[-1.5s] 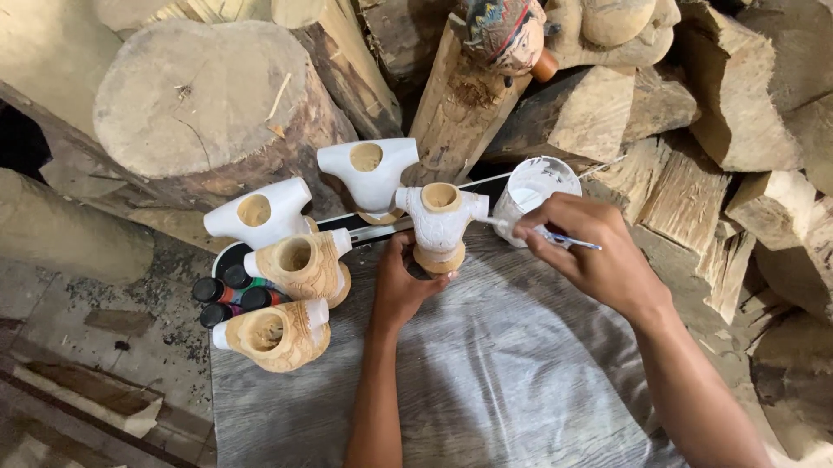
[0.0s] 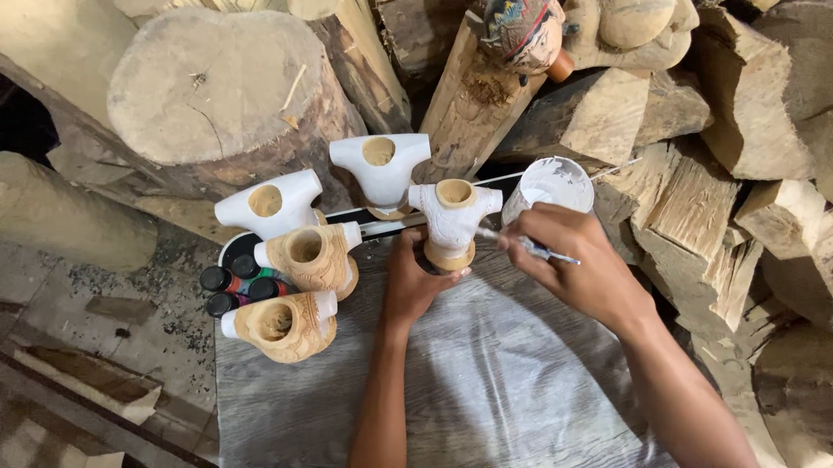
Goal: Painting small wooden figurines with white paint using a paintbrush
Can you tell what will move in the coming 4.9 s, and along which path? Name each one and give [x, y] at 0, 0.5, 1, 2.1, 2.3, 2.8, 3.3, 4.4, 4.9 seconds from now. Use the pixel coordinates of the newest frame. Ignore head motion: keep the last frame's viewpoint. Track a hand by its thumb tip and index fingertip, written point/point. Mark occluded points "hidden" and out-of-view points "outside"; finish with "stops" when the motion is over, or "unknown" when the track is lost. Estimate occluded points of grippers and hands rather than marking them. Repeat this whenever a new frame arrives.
thin paintbrush: [527, 246] [524, 242] [503, 254] [528, 258] [524, 265] [536, 253] [544, 239] [532, 245] [528, 254]
right hand: [500, 246]/[507, 249] [498, 238]/[505, 245] [486, 256]/[495, 264] [514, 267]/[518, 267] [511, 270]/[517, 274] [524, 254]/[529, 260] [531, 233]/[535, 243] [516, 242]/[519, 246] [512, 255]/[515, 259]

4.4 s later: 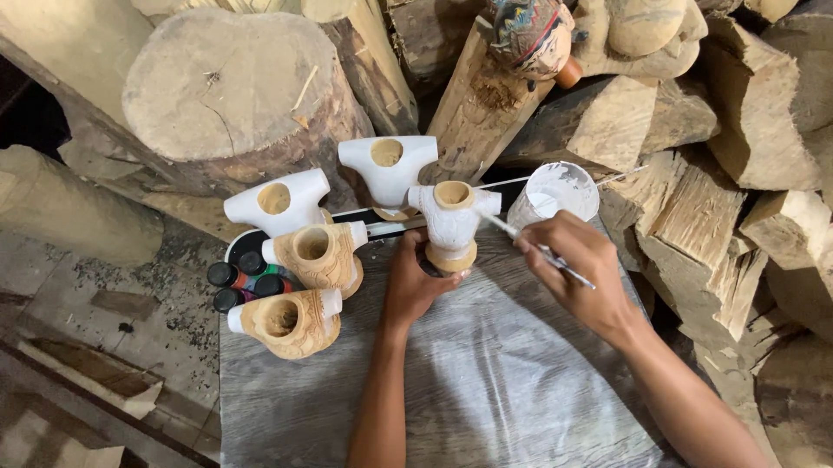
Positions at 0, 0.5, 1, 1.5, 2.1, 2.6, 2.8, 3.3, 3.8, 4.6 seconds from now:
white-painted wooden torso figurine: [452, 220] [449, 219] [450, 220] [454, 227] [458, 234] [460, 233] [463, 234] [468, 246] [461, 242] [459, 241]
thin paintbrush: [536, 248] [532, 257] [536, 263] [611, 188] [573, 186] [609, 166] [594, 174] [572, 187] [622, 173] [575, 258]
left hand: [467, 278]/[435, 240] [464, 276]/[432, 240] [465, 277]/[434, 240] [465, 280]/[440, 238] [470, 281]/[442, 230] [479, 278]/[442, 235] [477, 283]/[446, 233] [480, 295]/[442, 228] [467, 288]/[439, 241] [473, 280]/[437, 238]
right hand: [520, 244]/[523, 249] [516, 257]/[519, 261] [522, 264]/[526, 269] [589, 193]/[592, 188] [561, 201]/[554, 210] [587, 183]/[578, 174] [579, 193]/[570, 184] [560, 210]/[555, 206] [598, 184]/[600, 177] [567, 254]/[557, 256]

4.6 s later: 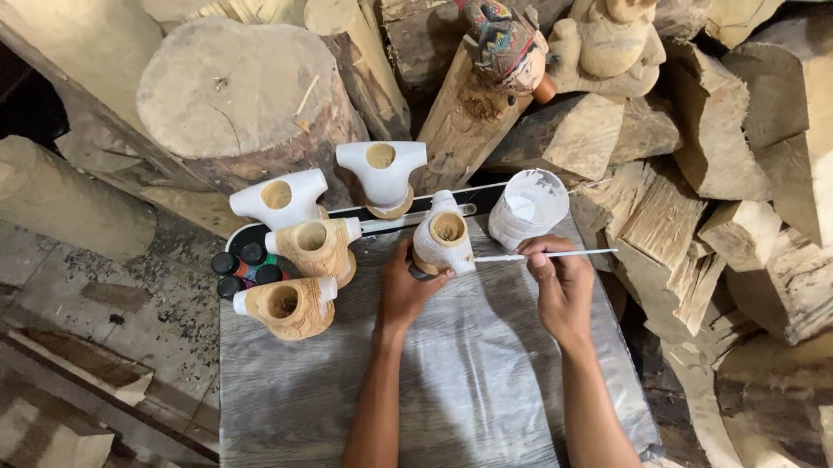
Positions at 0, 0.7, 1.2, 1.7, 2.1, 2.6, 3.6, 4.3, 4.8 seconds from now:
thin paintbrush: [543, 255] [528, 251] [530, 254] [534, 252] [530, 251] [529, 228] [530, 233] [527, 251] [528, 255]
right hand: [536, 251]/[527, 253] [513, 247]/[504, 249] [517, 249]/[508, 250] [522, 247]/[513, 248] [522, 245]/[513, 249] [518, 225]/[510, 228] [523, 228]/[514, 232] [509, 246]/[501, 249] [514, 252]/[506, 252]

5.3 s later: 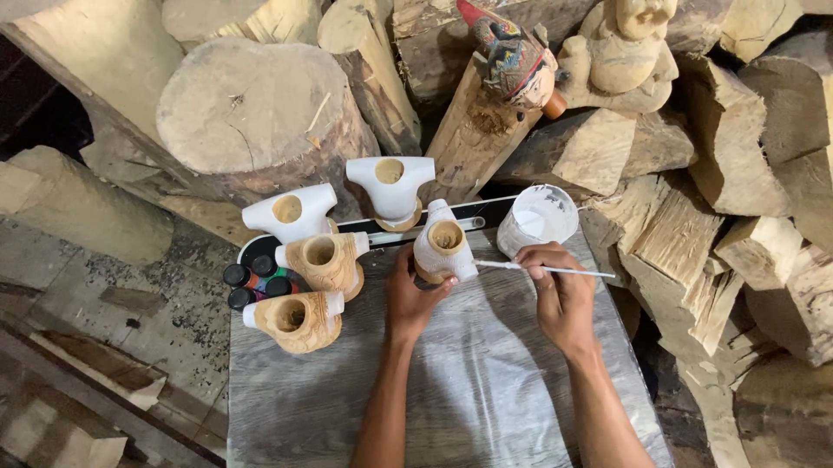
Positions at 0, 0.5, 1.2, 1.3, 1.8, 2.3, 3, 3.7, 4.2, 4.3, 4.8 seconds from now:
thin paintbrush: [543, 269] [541, 261] [532, 263] [537, 261] [531, 261] [575, 225] [544, 190] [547, 267] [526, 275] [537, 273] [513, 291]
right hand: [534, 265]/[524, 264] [534, 257]/[523, 261] [525, 258]/[518, 260] [532, 258]/[523, 259] [524, 257]/[517, 258] [570, 224]/[566, 223] [538, 213]/[540, 206] [539, 260]/[544, 263] [510, 269]/[514, 271] [523, 266]/[525, 269] [494, 283]/[496, 285]

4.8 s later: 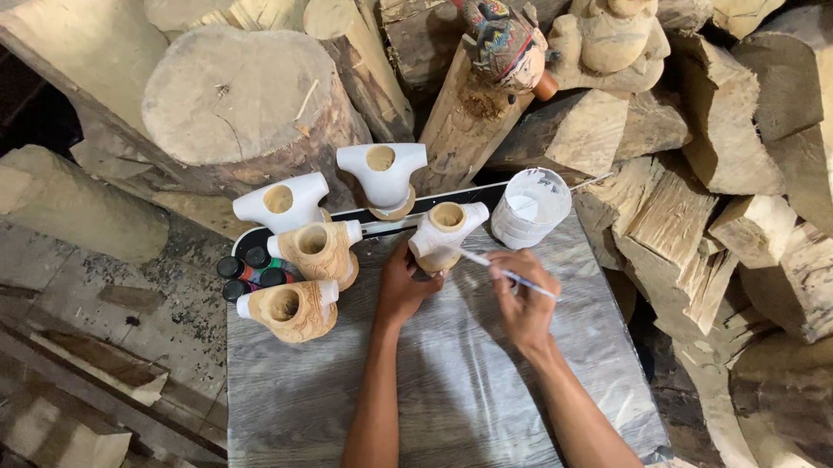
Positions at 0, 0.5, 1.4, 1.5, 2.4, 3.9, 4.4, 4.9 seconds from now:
thin paintbrush: [508, 274] [509, 276] [505, 288] [502, 289] [525, 230] [545, 252] [531, 262] [525, 271]
right hand: [488, 267]/[491, 268] [490, 267]/[493, 270] [483, 281]/[489, 281] [480, 282]/[485, 283] [510, 228]/[511, 227] [545, 247]/[546, 248] [527, 256]/[521, 258] [518, 266]/[512, 270]

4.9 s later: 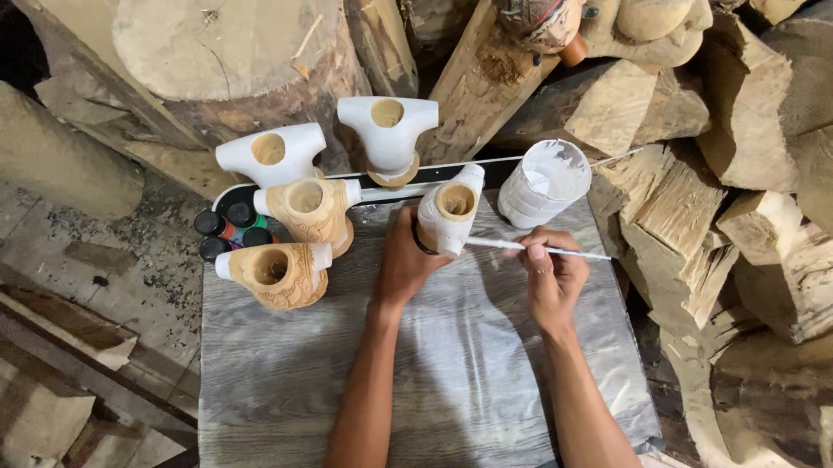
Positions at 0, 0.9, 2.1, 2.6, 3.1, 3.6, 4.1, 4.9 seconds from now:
white-painted wooden torso figurine: [449, 213] [451, 216] [461, 220] [467, 199] [453, 206] [443, 203] [454, 190] [453, 194]
thin paintbrush: [539, 248] [554, 228] [563, 246] [543, 258] [545, 249] [530, 248] [525, 245] [548, 157]
left hand: [458, 253]/[428, 216] [465, 251]/[429, 213] [453, 268]/[438, 215] [477, 242]/[425, 199] [480, 242]/[430, 207] [474, 235]/[421, 203] [466, 242]/[427, 208] [467, 242]/[431, 216]
right hand: [533, 242]/[524, 247] [549, 223]/[544, 224] [553, 236]/[546, 238] [530, 249]/[525, 247] [538, 241]/[531, 241] [518, 240]/[511, 241] [514, 238]/[508, 241] [535, 184]/[537, 182]

